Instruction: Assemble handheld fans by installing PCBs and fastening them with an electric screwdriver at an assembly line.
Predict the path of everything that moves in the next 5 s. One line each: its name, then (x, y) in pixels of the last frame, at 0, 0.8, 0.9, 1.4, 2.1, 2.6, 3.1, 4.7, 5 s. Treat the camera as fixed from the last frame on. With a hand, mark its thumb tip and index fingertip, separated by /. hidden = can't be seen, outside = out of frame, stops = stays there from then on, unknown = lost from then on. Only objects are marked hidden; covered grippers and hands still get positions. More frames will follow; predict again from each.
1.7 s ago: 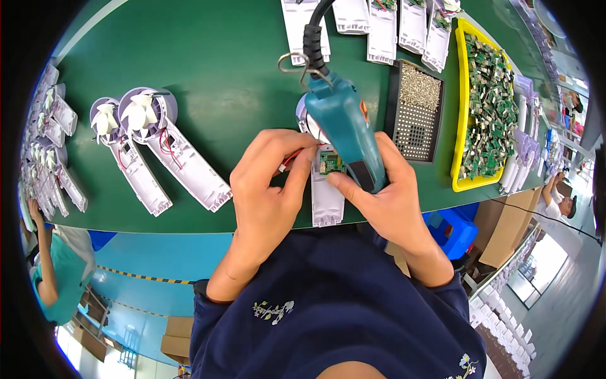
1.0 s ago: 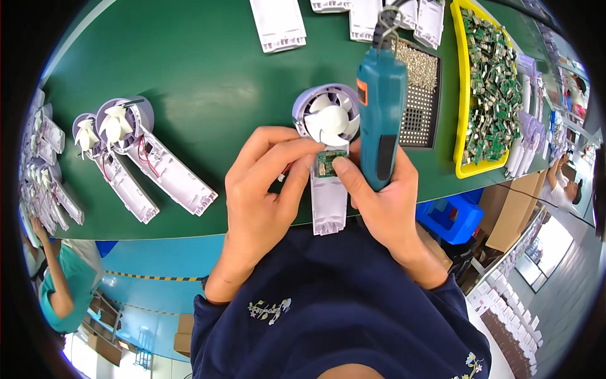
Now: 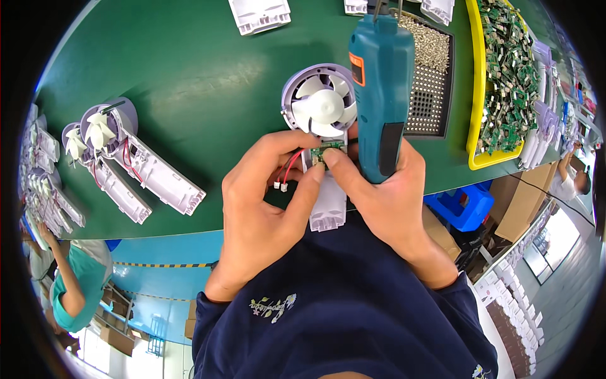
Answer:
teal electric screwdriver: (382, 95) (372, 92) (367, 99) (555, 199) (541, 193) (540, 227) (497, 277) (449, 98) (445, 97)
lilac handheld fan housing: (325, 148) (323, 147) (317, 148) (345, 121) (345, 120) (354, 118) (359, 122) (385, 116) (385, 118)
small green circuit board: (327, 153) (325, 152) (318, 155) (345, 126) (346, 127) (356, 124) (361, 126) (386, 123) (386, 125)
left hand: (315, 166)/(312, 142) (319, 167)/(321, 140) (313, 167)/(314, 142) (338, 138)/(343, 111) (338, 140)/(345, 111) (346, 138)/(352, 108) (351, 140)/(360, 110) (371, 145)/(379, 110) (373, 145)/(379, 110)
right hand: (332, 155)/(340, 133) (337, 152)/(344, 134) (346, 159)/(354, 137) (547, 269)/(573, 166) (537, 264)/(546, 159) (527, 301)/(557, 210) (478, 337)/(497, 252) (394, 119)/(398, 123) (388, 126)/(414, 112)

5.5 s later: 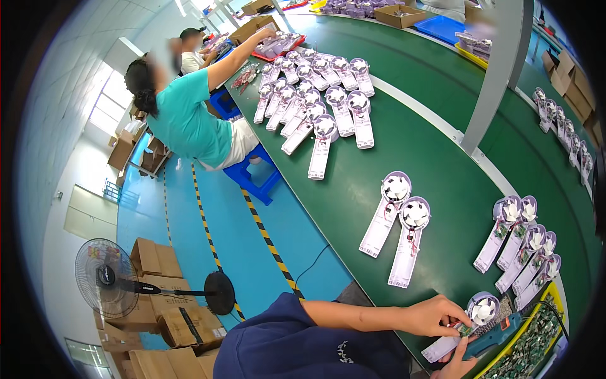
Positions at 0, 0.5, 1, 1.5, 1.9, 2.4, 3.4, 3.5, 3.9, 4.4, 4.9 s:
teal electric screwdriver: (492, 338) (491, 339) (491, 338) (482, 335) (481, 337) (481, 334) (537, 337) (536, 336) (546, 345) (506, 341) (472, 339)
lilac handheld fan housing: (464, 330) (462, 330) (462, 329) (450, 328) (448, 330) (447, 328) (473, 178) (473, 181) (478, 190) (485, 198) (485, 198)
small green circuit board: (464, 330) (462, 330) (461, 329) (450, 330) (449, 331) (449, 330) (473, 173) (475, 175) (479, 186) (491, 197) (491, 197)
small green circuit board: hidden hidden hidden hidden hidden hidden hidden hidden hidden (473, 328) (442, 340)
left hand: (452, 333)/(467, 323) (450, 334)/(465, 323) (451, 334)/(465, 323) (445, 331)/(461, 320) (442, 333)/(459, 323) (441, 332)/(457, 321) (472, 178)/(476, 168) (474, 179)/(478, 171) (473, 188)/(483, 173) (461, 330)/(475, 322) (438, 340)/(448, 330)
right hand: (464, 333)/(474, 337) (464, 332)/(475, 333) (463, 333)/(469, 335) (454, 337)/(457, 338) (452, 339)/(453, 342) (451, 337)/(453, 340) (520, 351)/(526, 353) (519, 351)/(526, 352) (525, 353)/(529, 354) (474, 338)/(483, 338) (431, 348)/(446, 331)

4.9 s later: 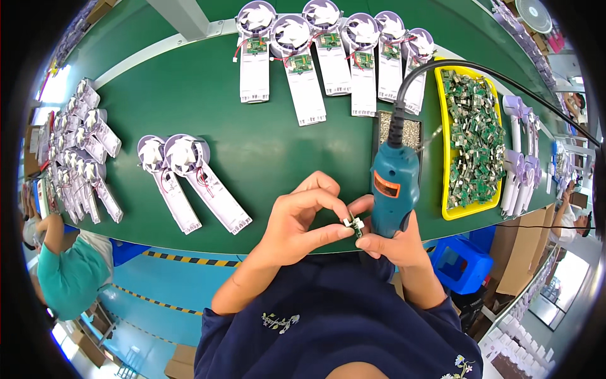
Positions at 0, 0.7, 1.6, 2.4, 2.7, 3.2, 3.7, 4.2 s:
teal electric screwdriver: (394, 189) (397, 186) (396, 176) (355, 182) (335, 184) (328, 183) (356, 166) (343, 170)
lilac handheld fan housing: (205, 183) (205, 183) (207, 182) (309, 204) (312, 205) (316, 206) (317, 200) (316, 201)
small green circuit board: (355, 226) (358, 223) (354, 213) (336, 207) (322, 209) (317, 206) stops
left hand: (348, 234)/(347, 216) (350, 235)/(348, 218) (200, 195)/(196, 167) (296, 198)/(297, 191) (297, 194)/(301, 184) (300, 195)/(300, 189) (304, 202)/(301, 192) (301, 201)/(298, 194)
right hand: (354, 241)/(355, 207) (354, 241)/(354, 209) (353, 233)/(352, 196) (339, 222)/(346, 194) (328, 223)/(336, 195) (326, 221)/(336, 198) (327, 205)/(341, 191) (321, 208)/(334, 196)

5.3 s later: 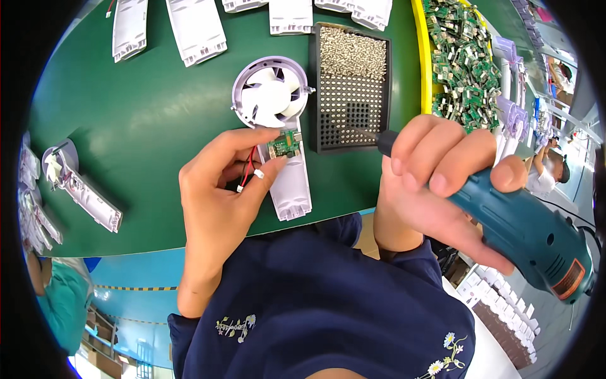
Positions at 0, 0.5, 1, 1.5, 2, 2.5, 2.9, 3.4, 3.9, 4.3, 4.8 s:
teal electric screwdriver: (502, 210) (488, 193) (489, 233) (441, 272) (417, 299) (376, 116) (376, 122) (376, 121) (367, 117) (326, 114) (349, 118)
lilac handheld fan housing: (281, 139) (281, 141) (286, 139) (290, 139) (292, 140) (294, 147) (300, 151) (301, 153) (291, 148) (263, 150) (282, 150)
small green circuit board: (284, 145) (285, 147) (288, 144) (293, 143) (294, 143) (295, 156) (303, 160) (304, 161) (294, 156) (262, 156) (284, 155)
left hand: (276, 162)/(270, 135) (277, 163)/(272, 136) (280, 160)/(276, 133) (284, 161)/(280, 133) (285, 160)/(281, 133) (285, 173)/(278, 141) (290, 178)/(285, 145) (292, 179)/(287, 147) (285, 172)/(280, 139) (257, 170)/(246, 140) (275, 167)/(268, 140)
right hand: (502, 285)/(520, 179) (497, 271)/(496, 152) (494, 314)/(513, 215) (442, 349)/(439, 255) (404, 325)/(408, 270) (320, 171)/(334, 132) (320, 174)/(326, 137) (320, 175)/(330, 147) (314, 169)/(324, 151) (288, 169)/(299, 152) (304, 164)/(313, 153)

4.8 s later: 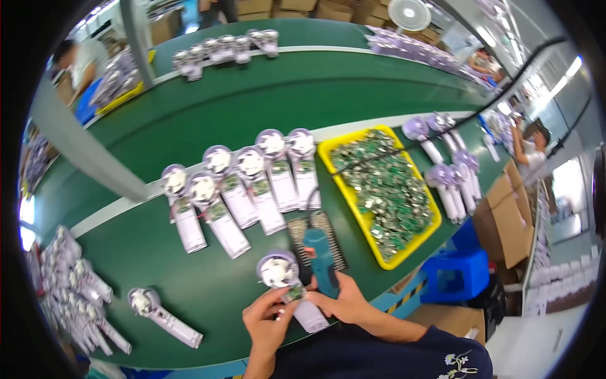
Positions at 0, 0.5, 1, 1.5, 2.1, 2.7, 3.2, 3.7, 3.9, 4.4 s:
teal electric screwdriver: (321, 262) (326, 254) (327, 256) (321, 256) (381, 219) (374, 194) (404, 184) (351, 241) (323, 270) (321, 286)
lilac handheld fan housing: (293, 292) (299, 286) (298, 287) (294, 286) (150, 242) (170, 242) stops
small green circuit board: (294, 294) (299, 287) (299, 288) (295, 288) (149, 239) (168, 238) stops
small green circuit board: hidden hidden hidden hidden hidden hidden hidden (316, 288) (310, 305) (303, 316)
left hand: (293, 303)/(283, 289) (298, 298)/(289, 283) (297, 298)/(288, 282) (293, 299)/(284, 283) (147, 244)/(144, 231) (167, 256)/(160, 233) (292, 282)/(288, 269) (312, 295)/(306, 281) (300, 311)/(294, 297) (296, 324)/(287, 312)
right hand: (305, 295)/(309, 288) (311, 292)/(315, 283) (311, 291)/(315, 283) (307, 291)/(312, 283) (361, 248)/(364, 242) (381, 217)/(387, 201) (384, 212)/(391, 204) (330, 295)/(330, 262) (313, 319)/(305, 286) (310, 331)/(296, 301)

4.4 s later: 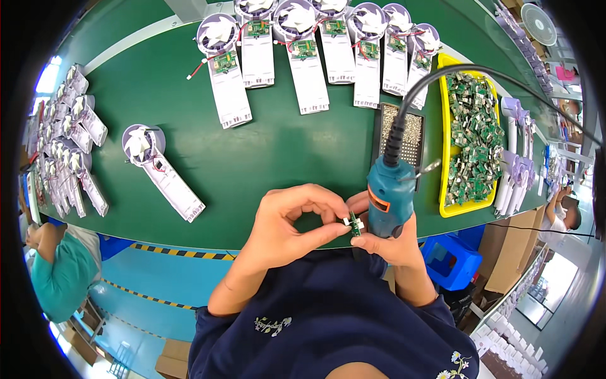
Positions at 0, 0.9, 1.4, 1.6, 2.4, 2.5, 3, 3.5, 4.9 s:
teal electric screwdriver: (391, 196) (381, 190) (366, 183) (362, 177) (374, 180) (363, 182) (329, 182) (361, 169) (342, 162)
lilac handheld fan housing: (161, 172) (161, 172) (161, 172) (160, 173) (300, 191) (309, 196) stops
small green circuit board: (354, 224) (345, 226) (332, 223) (324, 219) (339, 211) (337, 210) (316, 205) (316, 201) (311, 203)
left hand: (341, 229)/(340, 210) (335, 234)/(323, 214) (251, 218)/(225, 189) (166, 183)/(145, 150) (281, 205)/(288, 194) (293, 204)/(296, 196) (298, 190)/(293, 184) (301, 192)/(296, 184) (302, 215)/(303, 194)
right hand: (350, 244)/(352, 200) (342, 243)/(342, 210) (327, 241)/(323, 207) (324, 239)/(321, 200) (338, 231)/(345, 196) (336, 228)/(342, 188) (322, 221)/(334, 189) (325, 207)/(339, 195) (319, 204)/(332, 189)

